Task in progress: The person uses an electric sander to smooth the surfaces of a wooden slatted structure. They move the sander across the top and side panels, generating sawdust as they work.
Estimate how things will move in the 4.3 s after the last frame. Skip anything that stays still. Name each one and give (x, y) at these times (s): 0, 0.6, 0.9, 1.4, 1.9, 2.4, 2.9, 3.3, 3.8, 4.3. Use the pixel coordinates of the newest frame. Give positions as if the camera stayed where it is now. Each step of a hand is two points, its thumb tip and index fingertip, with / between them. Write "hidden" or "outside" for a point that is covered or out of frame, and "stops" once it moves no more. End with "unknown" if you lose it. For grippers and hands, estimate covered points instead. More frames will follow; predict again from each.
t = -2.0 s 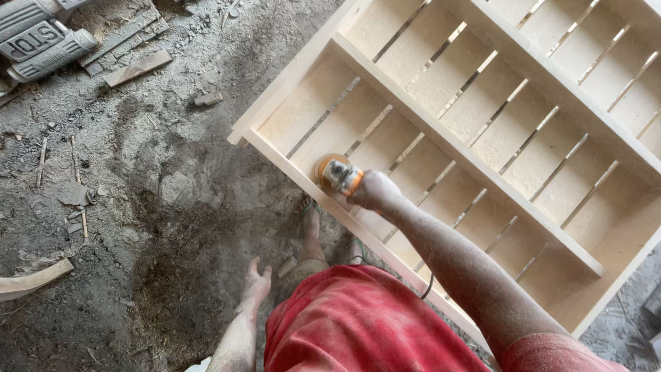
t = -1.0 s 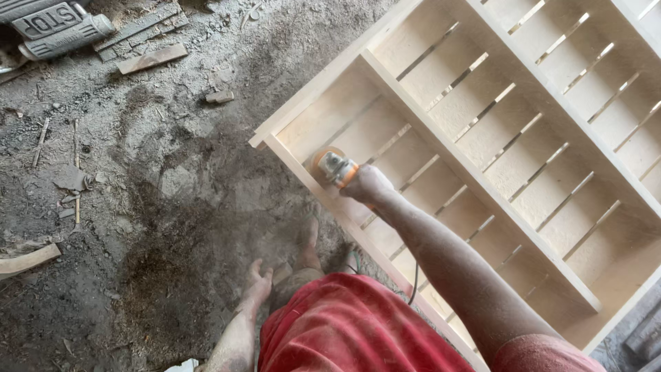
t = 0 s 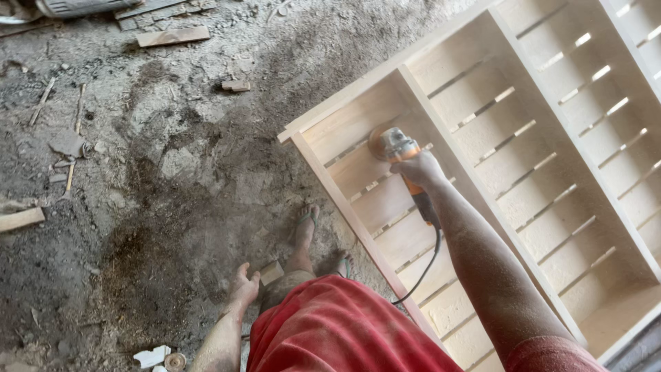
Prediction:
orange corded electric disc sander: (405, 157) (353, 153) (388, 130) (350, 146) (375, 128) (395, 118) (374, 135) (361, 162) (417, 142) (365, 186)
left hand: (259, 270)/(246, 261) (260, 262)/(247, 253) (255, 261)/(243, 254) (252, 265)/(239, 258) (261, 249)/(248, 241) (262, 242)/(250, 235) (263, 250)/(252, 244) (268, 247)/(257, 238) (265, 251)/(254, 244) (271, 255)/(260, 249)
right hand: (392, 170)/(402, 167) (345, 169)/(358, 162) (375, 144)/(386, 139) (345, 163)/(356, 154) (371, 144)/(383, 137) (387, 132)/(398, 128) (361, 148)/(370, 144) (356, 177)/(367, 175) (405, 155)/(416, 155) (364, 202)/(371, 197)

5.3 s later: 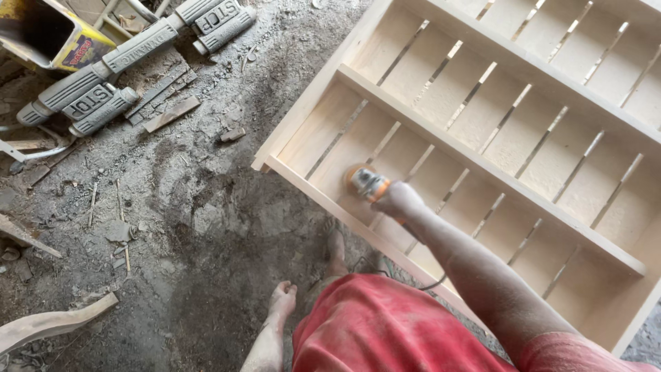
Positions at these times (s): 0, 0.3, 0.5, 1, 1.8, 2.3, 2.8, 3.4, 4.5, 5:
orange corded electric disc sander: (376, 188) (385, 215) (406, 201) (442, 186) (453, 206) (426, 207) (465, 189) (452, 253) (509, 237) (477, 280)
left hand: (297, 280)/(289, 277) (299, 277)/(291, 273) (302, 283)/(294, 280) (303, 279)/(294, 275) (320, 287)/(311, 282) (319, 288)/(311, 281) (320, 292)/(313, 286) (330, 294)/(323, 288) (344, 285)/(336, 279) (340, 216)/(331, 217)
right hand: (374, 207)/(386, 201) (387, 233)/(394, 225) (402, 222)/(411, 217) (432, 200)/(444, 198) (446, 220)/(458, 220) (424, 228)/(433, 221) (458, 205)/(469, 201) (453, 274)/(462, 265) (502, 253)/(511, 252) (476, 294)/(486, 289)

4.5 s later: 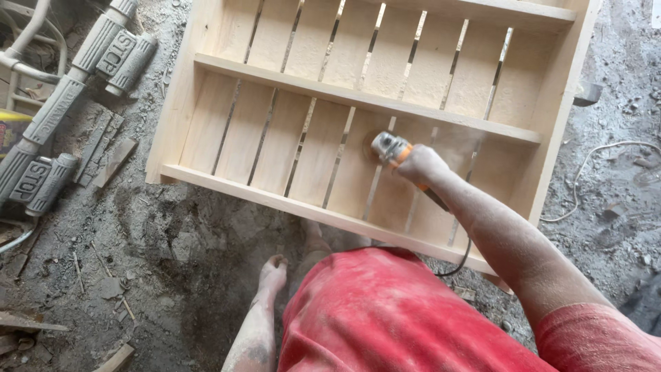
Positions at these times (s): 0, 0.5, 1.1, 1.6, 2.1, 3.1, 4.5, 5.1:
orange corded electric disc sander: (400, 154) (382, 205) (402, 153) (405, 143) (356, 123) (380, 142) (386, 149) (328, 175)
left hand: (286, 256)/(281, 253) (244, 194)/(244, 198) (250, 184)/(240, 195) (250, 184)/(238, 198) (249, 186)/(237, 198) (246, 184)/(242, 198) stops
right hand: (397, 171)/(409, 168) (382, 219)/(395, 211) (391, 167)/(409, 168) (404, 160)/(416, 154) (360, 142)/(370, 133) (373, 158)/(389, 153) (379, 169)/(391, 163) (330, 190)/(342, 183)

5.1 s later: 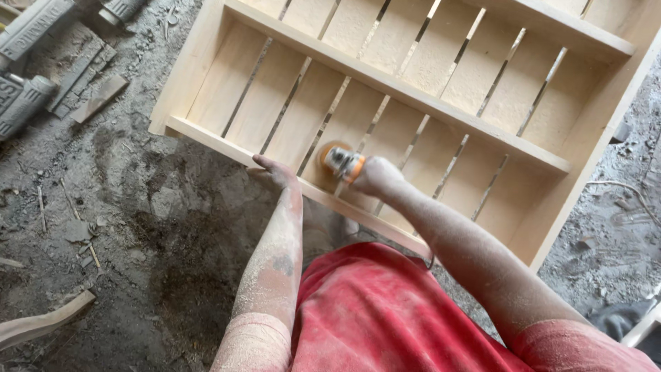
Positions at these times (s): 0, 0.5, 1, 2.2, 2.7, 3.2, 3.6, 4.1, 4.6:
orange corded electric disc sander: (352, 166) (338, 143) (344, 99) (234, 93) (332, 109) (437, 146) (425, 196) (449, 159) (430, 182)
left hand: (256, 156)/(247, 169) (256, 166)/(254, 167) (257, 164)/(251, 164) (256, 170)/(263, 169) (257, 173)/(259, 182) (252, 168)/(263, 179) (255, 166)/(264, 175) (255, 167)/(264, 174) (359, 205)/(356, 195)
right hand: (352, 183)/(364, 178) (335, 163)/(348, 154) (337, 120)/(350, 116) (233, 110)/(243, 101) (326, 124)/(344, 124) (430, 163)/(443, 163) (425, 214)/(435, 209) (437, 174)/(450, 175) (422, 208)/(423, 193)

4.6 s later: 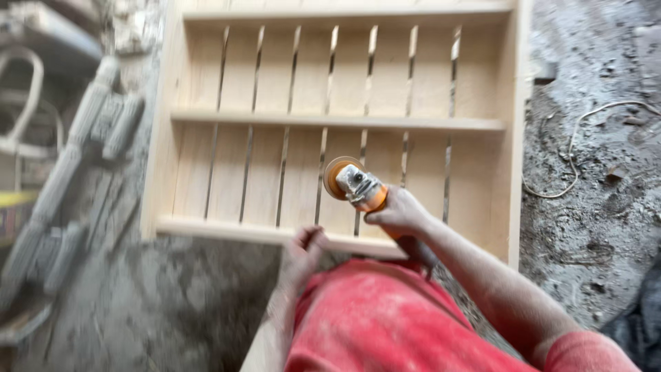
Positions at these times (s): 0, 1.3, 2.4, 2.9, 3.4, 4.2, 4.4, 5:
orange corded electric disc sander: (369, 195) (389, 222) (378, 221) (394, 175) (384, 164) (399, 198) (393, 166) (393, 212)
left hand: (324, 237)/(322, 229) (347, 226)/(381, 202) (334, 224)/(365, 205) (357, 195)/(383, 158) (349, 183)/(368, 151) (355, 206)/(388, 181) (358, 187)/(377, 155) (350, 214)/(380, 192)
right hand: (369, 220)/(368, 206) (380, 205)/(378, 209) (367, 207)/(369, 206) (381, 165)/(382, 167) (373, 152)/(373, 155) (388, 187)/(389, 189) (377, 156)/(379, 159) (385, 198)/(384, 200)

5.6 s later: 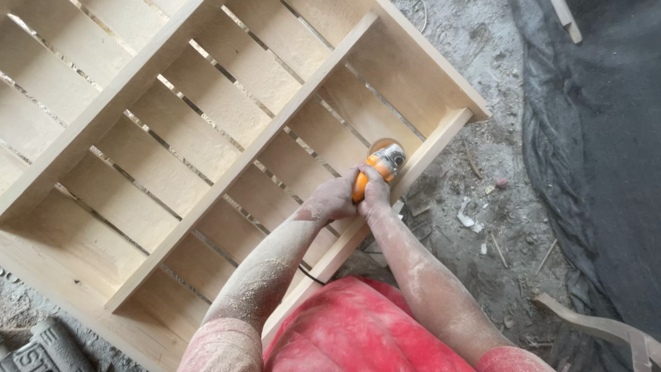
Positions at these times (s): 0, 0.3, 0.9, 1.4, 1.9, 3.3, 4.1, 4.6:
orange corded electric disc sander: (378, 168) (367, 185) (315, 134) (332, 161) (324, 161) (349, 89) (408, 137) (389, 161)
left hand: (356, 208)/(358, 169) (341, 225)/(346, 182) (311, 180)/(293, 136) (322, 209)/(312, 165) (321, 207)/(303, 160) (348, 135)/(329, 96) (390, 177)/(387, 133) (369, 199)/(372, 158)
right hand: (362, 166)/(362, 165) (350, 181)/(350, 181) (299, 135)/(300, 135) (318, 161)/(319, 160) (308, 163)/(309, 162) (329, 92)/(331, 94) (389, 135)/(387, 135) (371, 157)/(368, 157)

